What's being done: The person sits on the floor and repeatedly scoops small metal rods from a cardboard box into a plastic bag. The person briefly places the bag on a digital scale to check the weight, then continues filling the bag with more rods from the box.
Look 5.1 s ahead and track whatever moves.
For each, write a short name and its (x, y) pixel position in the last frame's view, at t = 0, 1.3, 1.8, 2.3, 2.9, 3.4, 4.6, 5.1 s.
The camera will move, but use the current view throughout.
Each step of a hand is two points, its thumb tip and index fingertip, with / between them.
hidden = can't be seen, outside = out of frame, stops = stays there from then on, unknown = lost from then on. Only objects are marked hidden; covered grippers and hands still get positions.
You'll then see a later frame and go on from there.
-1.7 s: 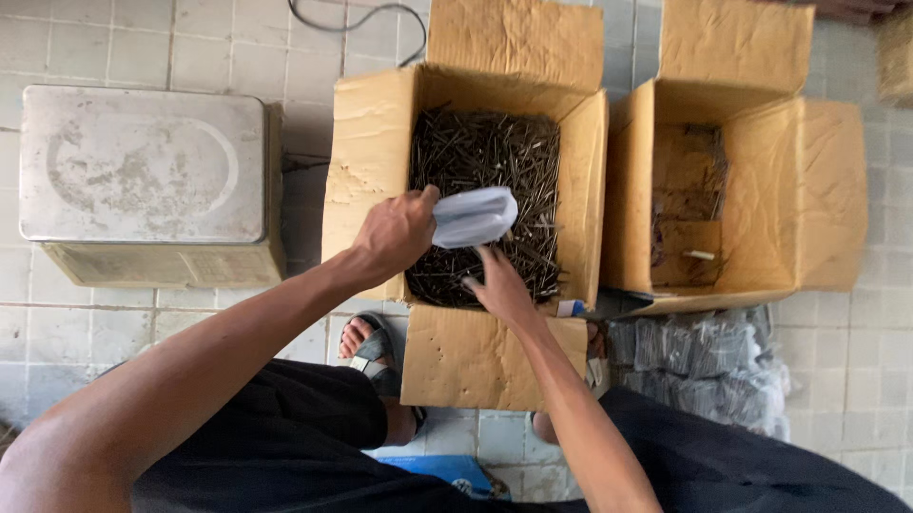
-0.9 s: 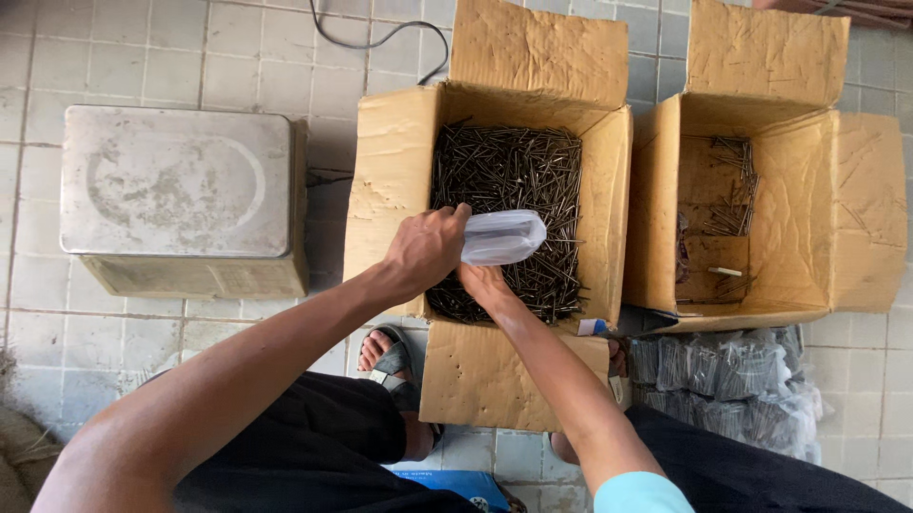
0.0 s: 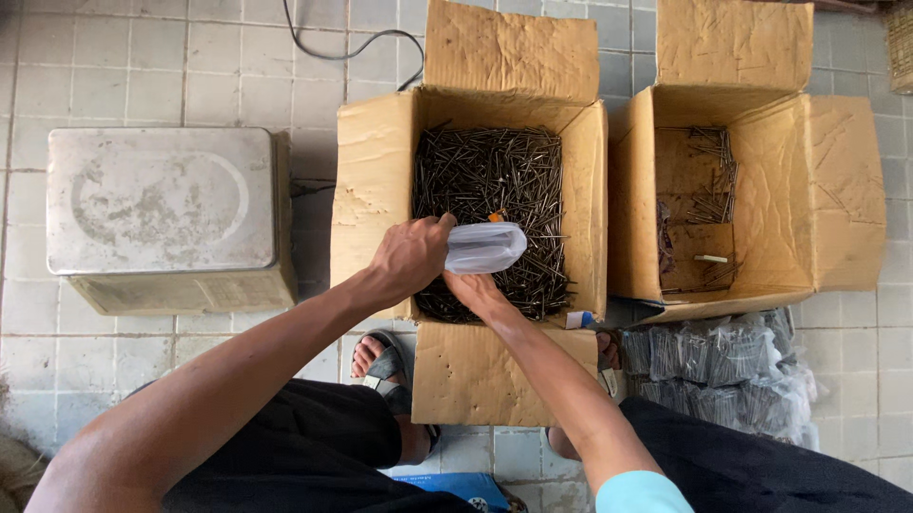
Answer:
right hand: (455, 279)/(450, 267) (484, 256)/(481, 254) (521, 296)/(523, 290) (516, 293)/(516, 285) (504, 297)/(505, 286) (514, 285)/(522, 273) (493, 299)/(503, 288) (510, 294)/(523, 287)

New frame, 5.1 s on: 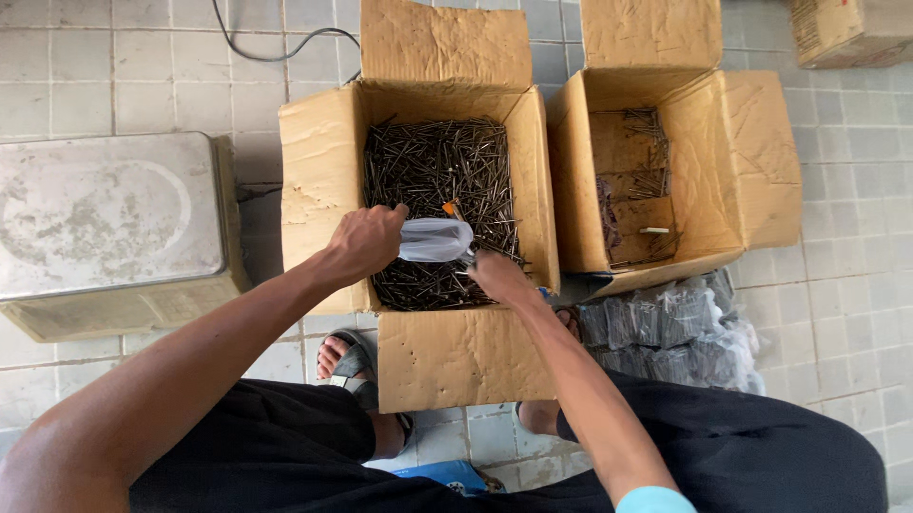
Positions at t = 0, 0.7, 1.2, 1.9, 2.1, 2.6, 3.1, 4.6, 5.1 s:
translucent plastic bag: (434, 241) (440, 230) (444, 235) (431, 251) (431, 253) (442, 256) (433, 263) (424, 289) (432, 286)
handful of metal rods: (472, 259) (510, 258) (505, 255) (504, 249) (505, 248) (512, 244) (446, 223) hidden hidden
left hand: (392, 240)/(399, 223) (393, 230)/(400, 213) (399, 233)/(407, 213) (388, 241)/(398, 227) (388, 245)/(399, 227) (398, 253)/(409, 234) (407, 257)/(421, 237) (410, 280)/(421, 253) (426, 284)/(425, 264)
right hand: (468, 276)/(480, 270) (510, 267)/(505, 266) (498, 266)/(497, 257) (507, 254)/(499, 249) (504, 253)/(499, 245) (504, 247)/(498, 254) (447, 243)/(435, 236) (440, 304)/(435, 300) (457, 304)/(453, 298)

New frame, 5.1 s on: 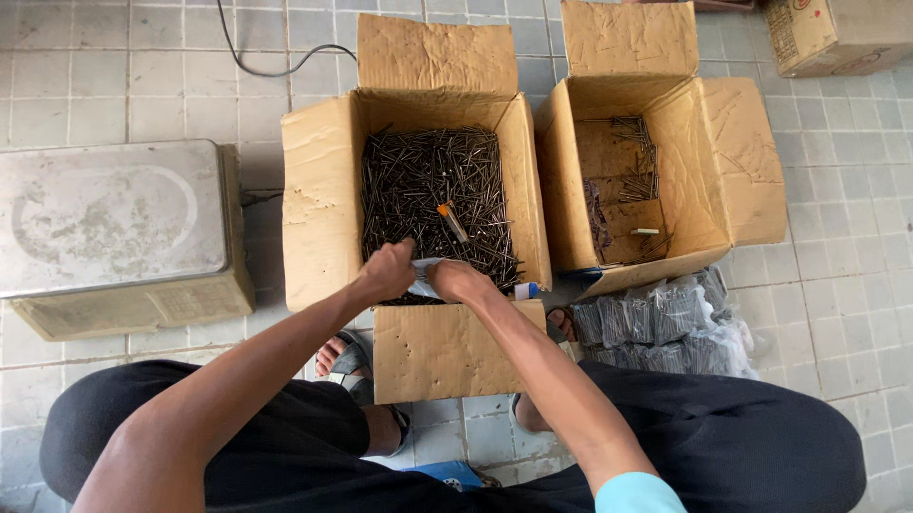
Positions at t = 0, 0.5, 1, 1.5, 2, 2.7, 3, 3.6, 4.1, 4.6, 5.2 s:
translucent plastic bag: (425, 278) (424, 282) (426, 273) (425, 275) (422, 279) (422, 281) (417, 278) (403, 277) stops
small orange-tipped lighter: (452, 222) (452, 222) (452, 222) (452, 222) (452, 222) (452, 222) (452, 222) (452, 222) (452, 222) (450, 218) (476, 285)
left hand: (419, 276)/(418, 258) (420, 285)/(418, 249) (412, 278)/(407, 241) (412, 285)/(415, 248) (401, 285)/(405, 254) (394, 278)/(390, 246) (388, 273)/(392, 250) (371, 264)/(380, 248) (375, 267)/(389, 247) (385, 267)/(390, 243) (384, 266)/(391, 242)
right hand: (449, 296)/(446, 291) (416, 294)/(415, 299) (410, 287)/(411, 289) (405, 295)/(404, 295) (409, 283)/(414, 284) (442, 286)/(447, 272) (444, 285)/(442, 267) (451, 272)/(428, 245) (432, 266)/(420, 243) (450, 237)/(459, 228) (473, 247)/(480, 218)

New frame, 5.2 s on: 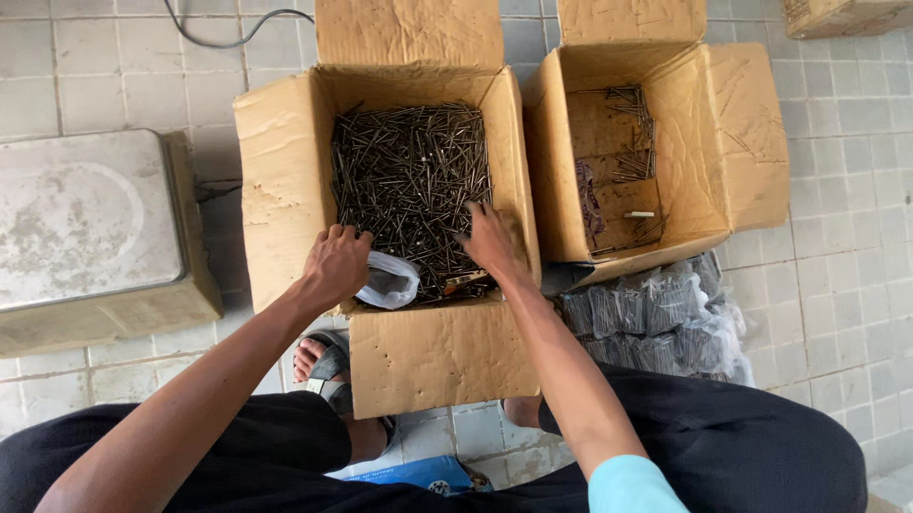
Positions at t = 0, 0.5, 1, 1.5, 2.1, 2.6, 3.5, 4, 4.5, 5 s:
left hand: (362, 270)/(369, 242) (368, 267)/(382, 251) (355, 254)/(357, 252) (370, 267)/(365, 245) (398, 252)/(394, 231) (491, 230)/(463, 230) (479, 196)/(467, 197) (472, 212)/(469, 195) (466, 213)/(472, 198) (462, 187)/(459, 190)
right hand: (459, 244)/(466, 212) (439, 248)/(434, 212) (438, 237)/(436, 213) (446, 227)/(448, 220) (482, 215)/(487, 214) (482, 220)/(480, 215) (470, 227)/(466, 217) (463, 239)/(460, 229) (454, 237)/(453, 244) (464, 233)/(460, 245)

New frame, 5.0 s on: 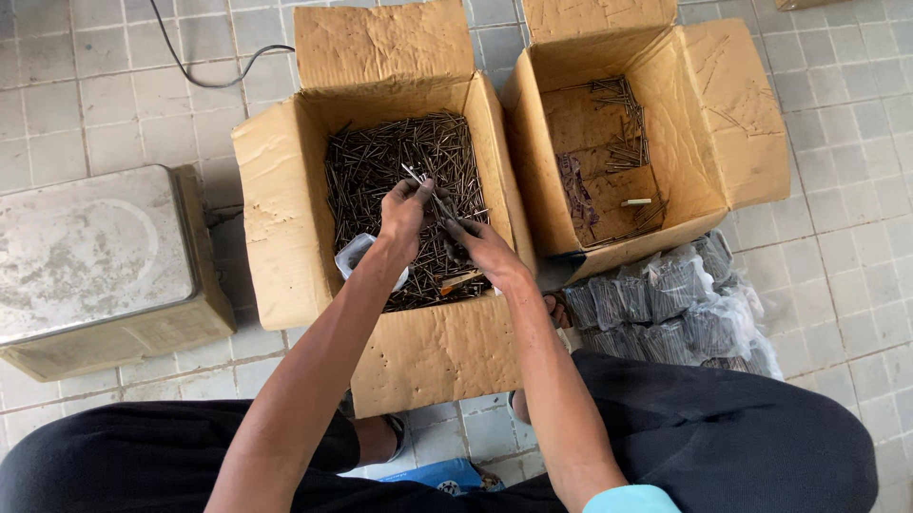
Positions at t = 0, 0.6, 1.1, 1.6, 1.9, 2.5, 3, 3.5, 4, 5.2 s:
translucent plastic bag: (365, 262) (365, 262) (365, 262) (365, 262) (365, 262) (365, 262) (373, 266) (363, 275) (366, 273) (378, 276)
handful of metal rods: (439, 205) (438, 215) (439, 209) (444, 212) (445, 220) (442, 239) (401, 230) (362, 262) (368, 269) hidden
left hand: (435, 183)/(434, 187) (432, 195)/(409, 188) (438, 203)/(443, 192) (430, 201)/(418, 181) (444, 201)/(441, 198) (439, 214)/(439, 212) (362, 266)/(341, 244) (351, 265)/(346, 257) (353, 270)/(351, 267) (368, 273)/(364, 270)
right hand: (443, 227)/(442, 239) (436, 228)/(440, 244) (443, 226)/(438, 230) (443, 227)/(440, 228) (432, 244)/(433, 236) (429, 247)/(427, 238) (391, 238)/(391, 234) (372, 281)/(362, 261) (385, 279)/(380, 273) (370, 280)/(372, 288)

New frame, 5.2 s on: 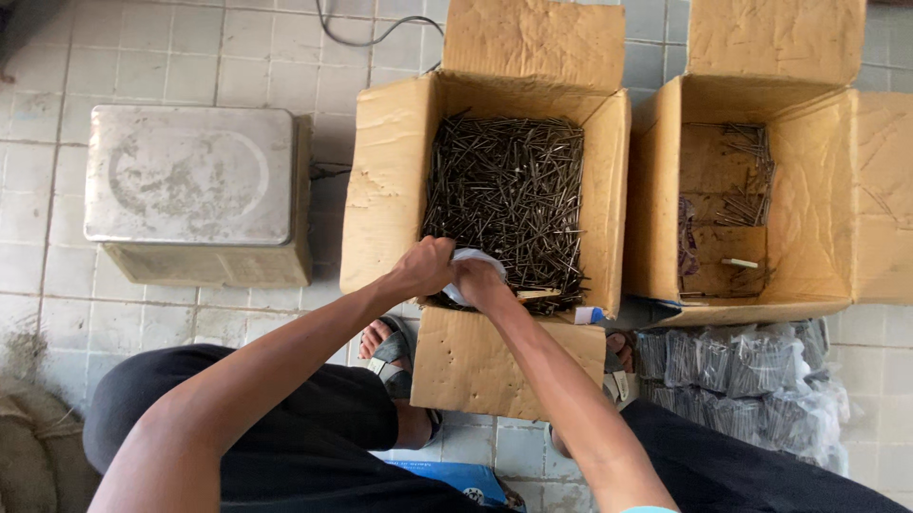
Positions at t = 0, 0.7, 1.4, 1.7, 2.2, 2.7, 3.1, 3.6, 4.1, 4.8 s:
left hand: (458, 268)/(452, 262) (449, 275)/(442, 251) (437, 270)/(441, 254) (440, 272)/(442, 259) (440, 247)/(438, 247) (439, 247)/(440, 250) (443, 250)/(440, 254) (446, 256)/(444, 257) stops
right hand: (450, 271)/(447, 278) (498, 289)/(516, 245) (545, 251)/(553, 239) (558, 269)/(561, 245) (538, 274)/(555, 247) (527, 271)/(548, 253) (522, 268)/(543, 252) (528, 278)/(541, 258) (536, 278)/(540, 263) (561, 229)/(556, 230)

